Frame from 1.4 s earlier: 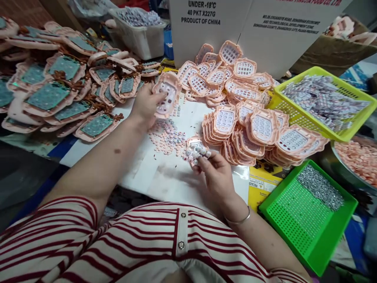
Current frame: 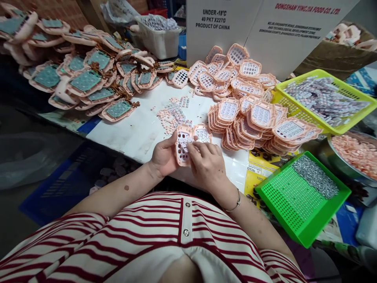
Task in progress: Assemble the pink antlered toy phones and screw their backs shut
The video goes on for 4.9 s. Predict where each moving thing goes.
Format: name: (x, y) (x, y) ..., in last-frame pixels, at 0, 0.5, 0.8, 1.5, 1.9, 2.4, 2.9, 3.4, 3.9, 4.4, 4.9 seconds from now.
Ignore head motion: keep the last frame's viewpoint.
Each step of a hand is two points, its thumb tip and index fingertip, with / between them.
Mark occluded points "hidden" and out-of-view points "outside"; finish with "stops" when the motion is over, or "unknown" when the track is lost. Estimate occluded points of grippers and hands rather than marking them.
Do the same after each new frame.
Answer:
pink toy phone front shell: (184, 146) (180, 149) (179, 149) (180, 137) (179, 136) (152, 130) (154, 131) (160, 136) stops
white toy phone keypad: (186, 143) (182, 142) (180, 148) (182, 138) (181, 139) (156, 131) (157, 132) (162, 136) stops
small pink button strip: hidden hidden hidden hidden hidden hidden hidden (192, 150) (182, 159) (183, 148) (172, 150)
left hand: (180, 129)/(194, 131) (173, 129)/(192, 133) (172, 132)/(189, 135) (189, 152)/(186, 124) (195, 156)/(176, 112) (139, 118)/(165, 121) (140, 120)/(165, 122) (146, 125)/(170, 126) (143, 124)/(169, 125) (149, 128)/(170, 124) (160, 147)/(167, 122)
right hand: (190, 154)/(186, 144) (193, 156)/(182, 147) (191, 164)/(179, 152) (188, 171)/(176, 151) (175, 176)/(177, 156) (192, 134)/(189, 133) (189, 130)/(188, 133) (194, 153)/(193, 156) (190, 160)/(182, 159) (185, 149)/(184, 151) (172, 144)/(176, 151)

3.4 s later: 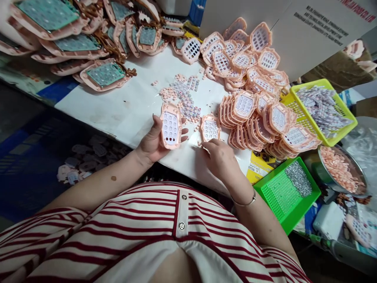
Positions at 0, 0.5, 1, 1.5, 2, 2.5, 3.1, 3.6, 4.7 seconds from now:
pink toy phone front shell: (171, 127) (169, 127) (172, 128) (175, 132) (172, 130) (170, 129) (172, 130) (210, 131) (211, 129)
white toy phone keypad: (171, 126) (168, 126) (172, 128) (174, 132) (172, 130) (170, 128) (172, 130) (210, 131) (211, 129)
small pink button strip: (200, 145) (189, 154) (192, 142) (183, 145) (179, 145) (174, 144) hidden hidden hidden
left hand: (156, 110)/(180, 114) (152, 108)/(178, 112) (163, 117)/(181, 111) (176, 144)/(180, 109) (169, 137)/(177, 107) (164, 129)/(176, 108) (163, 126)/(178, 109) (169, 92)/(182, 96) unknown
right hand: (203, 149)/(200, 152) (198, 156)/(188, 153) (195, 144)/(192, 145) (185, 139)/(186, 146) (180, 139)/(186, 145) (173, 162)/(170, 145) (175, 161)/(170, 149) (213, 149)/(210, 142) (215, 148)/(209, 144)

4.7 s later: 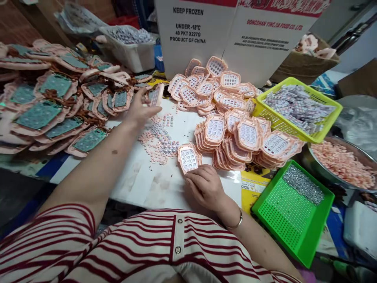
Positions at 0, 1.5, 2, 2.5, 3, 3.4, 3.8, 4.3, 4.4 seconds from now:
pink toy phone front shell: hidden (129, 201) (127, 176) (123, 175) (136, 175) (135, 175) (127, 172) (129, 175) (131, 174)
small pink button strip: hidden hidden hidden hidden (146, 186) (143, 188) (138, 182) (139, 188) (141, 187)
right hand: (189, 179)/(183, 177) (140, 162)/(143, 168) (143, 159)/(146, 166) (159, 161)/(161, 163) (144, 194)/(147, 188) (136, 218)/(139, 189) (144, 197)/(136, 182) (149, 168)/(144, 159) (149, 169)/(149, 161)

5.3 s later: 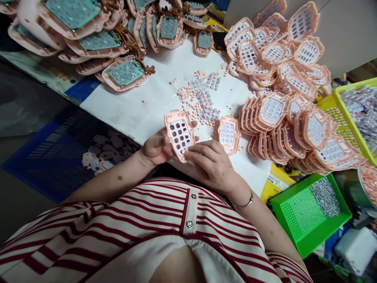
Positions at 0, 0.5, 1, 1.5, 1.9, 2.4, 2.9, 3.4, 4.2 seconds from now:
pink toy phone front shell: (180, 135) (180, 135) (181, 136) (181, 136) (181, 145) (179, 141) (184, 139) (183, 142) (231, 133)
small pink button strip: (184, 151) (183, 150) (186, 151) (185, 151) (183, 163) (178, 158) (187, 156) hidden hidden
white toy phone keypad: (206, 116) (206, 116) (208, 114) (208, 110) (202, 129) (196, 137) (192, 147) (182, 142) (231, 131)
left hand: (172, 133)/(189, 115) (171, 133)/(191, 118) (172, 134)/(186, 110) (172, 135)/(187, 110) (171, 145)/(190, 126) (164, 129)/(188, 121) (172, 136)/(189, 128) (171, 141)/(189, 128) (211, 106)/(211, 93)
right hand: (192, 160)/(184, 155) (191, 165)/(179, 151) (214, 117)/(212, 111) (219, 103)/(213, 92) (206, 126)/(205, 120) (203, 152)/(190, 141) (203, 157)/(194, 140) (185, 161)/(180, 142) (225, 152)/(227, 140)

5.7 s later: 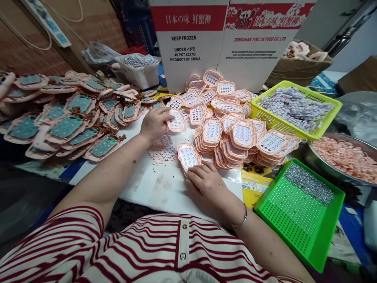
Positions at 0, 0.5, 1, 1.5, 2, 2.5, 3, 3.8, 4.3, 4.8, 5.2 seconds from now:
pink toy phone front shell: (175, 120) (168, 162) (137, 216) (131, 174) (144, 176) (149, 179) (151, 179) (139, 179) (126, 169) (129, 171) (138, 171)
white toy phone keypad: hidden hidden (152, 160) (161, 152) (157, 160) (154, 170) (143, 179) (136, 178) (123, 168) (127, 171) (136, 170)
small pink button strip: hidden hidden hidden hidden hidden hidden hidden hidden hidden (145, 166) (149, 176)
left hand: (165, 121)/(174, 118) (160, 165)/(166, 157) (128, 218)/(161, 205) (107, 161)/(141, 155) (128, 167)/(150, 158) (130, 162)/(160, 162) (133, 161)/(160, 159) (110, 164)/(145, 158) (97, 161)/(127, 152) (109, 168)/(132, 151) (121, 167)/(142, 152)
right hand: (187, 180)/(186, 175) (177, 171)/(178, 158) (147, 204)/(132, 199) (166, 148)/(167, 153) (162, 158)/(169, 154) (160, 166)/(163, 165) (157, 179)/(151, 179) (147, 197)/(145, 175) (156, 161)/(157, 163) (151, 167)/(146, 165) (152, 178)/(146, 175)

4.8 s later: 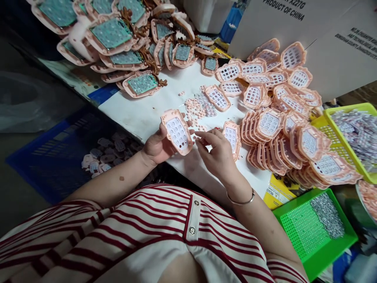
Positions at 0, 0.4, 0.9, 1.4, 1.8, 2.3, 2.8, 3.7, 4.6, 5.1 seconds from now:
pink toy phone front shell: (177, 132) (186, 136) (183, 136) (235, 139) stops
white toy phone keypad: (177, 131) (186, 134) (184, 135) (235, 138) (236, 140) (236, 140) (236, 140) (236, 140) (236, 140) hidden
small pink button strip: (193, 134) (192, 146) (188, 150) hidden hidden hidden hidden hidden hidden hidden
pink toy phone front shell: (217, 97) (217, 97) (217, 97) (217, 97) (222, 104) (203, 131) (182, 119) (183, 126) (187, 133) (180, 129)
white toy phone keypad: hidden hidden hidden hidden hidden hidden hidden (187, 124) (191, 126) (180, 128)
left hand: (167, 120)/(182, 111) (178, 125)/(192, 116) (165, 114)/(191, 118) (206, 119)/(209, 112) (216, 110)/(218, 109) (197, 134)/(198, 135) (171, 100)/(193, 107) (172, 105)/(192, 115) (180, 113)/(196, 121) (169, 111)/(189, 116)
right hand: (199, 139)/(193, 134) (195, 149)/(189, 143) (189, 162)/(184, 150) (231, 154)/(231, 150) (235, 158)/(236, 154) (217, 160)/(221, 146) (185, 136)/(182, 129) (194, 129)/(188, 123) (195, 129)/(191, 124) (208, 113)/(207, 110)

